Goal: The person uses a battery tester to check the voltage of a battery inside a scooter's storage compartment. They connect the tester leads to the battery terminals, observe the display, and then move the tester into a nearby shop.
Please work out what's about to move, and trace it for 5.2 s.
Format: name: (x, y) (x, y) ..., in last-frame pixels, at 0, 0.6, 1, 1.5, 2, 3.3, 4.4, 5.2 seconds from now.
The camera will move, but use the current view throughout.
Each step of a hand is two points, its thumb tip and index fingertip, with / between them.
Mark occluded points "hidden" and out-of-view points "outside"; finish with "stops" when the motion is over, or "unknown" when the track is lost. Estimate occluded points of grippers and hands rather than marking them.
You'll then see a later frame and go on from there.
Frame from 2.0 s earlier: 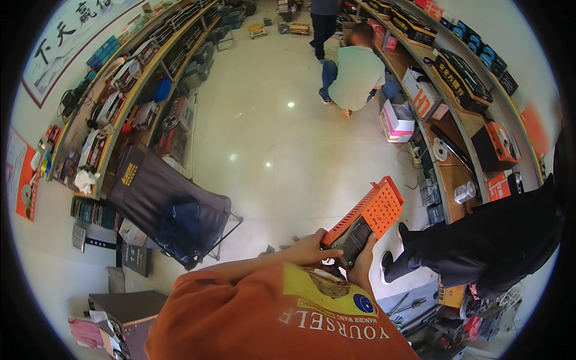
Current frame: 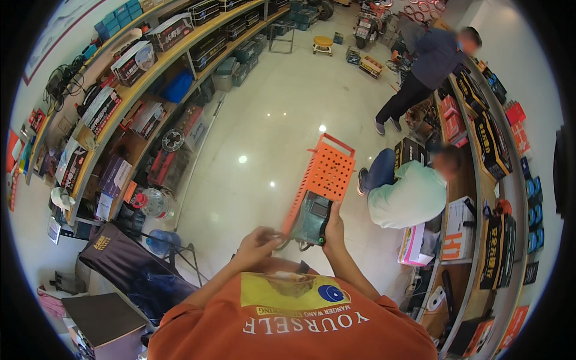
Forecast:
orange battery tester: (320, 191) (359, 134) (362, 82) (353, 56) (354, 36) (300, 12) (297, 21) (321, 31)
yellow round rolling stool: (322, 43) (322, 43) (322, 43) (322, 43) (322, 43) (322, 43) (321, 40) (299, 63)
red tester clamp: hidden hidden hidden hidden hidden (319, 17) (315, 24) (331, 27)
left hand: (278, 242)/(275, 231) (295, 102)/(300, 106) (317, 1)/outside outside (337, 3)/(340, 5) (308, 15)/(307, 17) (307, 21)/(303, 25) (330, 28)/(325, 33)
right hand: (339, 201)/(317, 204) (374, 136)/(358, 136) (371, 90)/(360, 94) (363, 53)/(354, 60) (361, 39)/(352, 43) (336, 19)/(335, 27) (328, 14)/(329, 17) (325, 16)/(324, 18)

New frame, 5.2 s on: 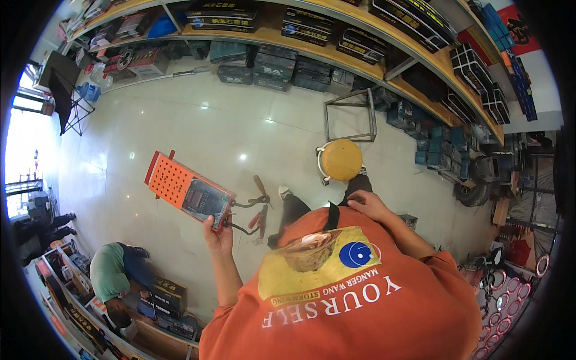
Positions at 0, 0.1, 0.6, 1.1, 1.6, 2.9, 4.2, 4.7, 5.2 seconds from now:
orange battery tester: (191, 192) (191, 195) (181, 196) (182, 146) (164, 101) (179, 129) stops
slim dark grey-green battery: (235, 76) (235, 76) (235, 76) (235, 76) (235, 76) (233, 77) (237, 93) (239, 96) (233, 115)
red tester clamp: (260, 220) (252, 218) (258, 206) (266, 146) (239, 101) hidden (212, 134) (222, 137) (219, 138)
left hand: (211, 217)/(210, 202) (212, 220)/(211, 205) (203, 217)/(201, 204) (207, 163)/(204, 155) (179, 116)/(186, 110) (187, 140)/(189, 136) (188, 141)/(189, 140) stops
right hand: (350, 202)/(351, 199) (347, 198)/(348, 195) (341, 172)/(340, 171) (351, 122)/(350, 125) (312, 76)/(313, 78) (253, 81)/(257, 71) (242, 102)/(234, 100) (241, 109)/(233, 108) (230, 130)/(224, 127)

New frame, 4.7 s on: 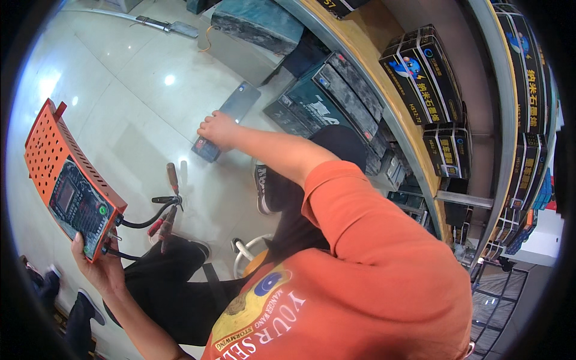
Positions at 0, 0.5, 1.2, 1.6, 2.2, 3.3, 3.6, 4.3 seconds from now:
orange battery tester: (70, 184) (68, 186) (66, 185) (64, 175) (66, 163) (66, 200) (70, 197) (66, 176)
slim dark grey-green battery: (227, 121) (199, 156) (198, 156) (195, 165) (205, 167) stops
red tester clamp: (164, 227) (156, 223) (164, 231) (172, 228) (161, 238) (191, 257) (206, 231) (215, 243)
left hand: (76, 236)/(81, 220) (73, 233)/(78, 215) (72, 233)/(77, 213) (69, 224)/(75, 201) (63, 231)/(68, 197) (79, 266)/(74, 231) (77, 244)/(79, 219) (95, 239)/(85, 217)
right hand: (219, 144)/(205, 136) (183, 180)/(173, 171) (202, 143)/(199, 140) (201, 152)/(199, 150) (219, 150)/(212, 132) (187, 249)/(179, 244) (200, 226)/(190, 223) (211, 243)/(211, 233)

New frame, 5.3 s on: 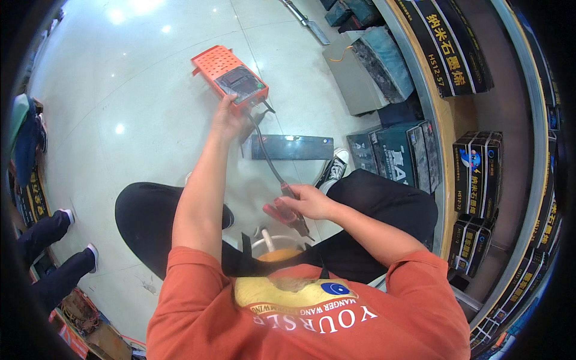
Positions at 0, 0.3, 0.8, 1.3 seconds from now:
orange battery tester: (230, 78) (276, 74) stops
red tester clamp: (288, 211) (283, 204) (278, 172) (260, 142)
left hand: (234, 93)/(237, 93) (266, 84)/(269, 88) (266, 81)/(275, 89) (238, 107)/(246, 119)
right hand: (276, 200)/(282, 204) (276, 191)/(283, 194) (274, 160)/(278, 165) (263, 132)/(261, 141)

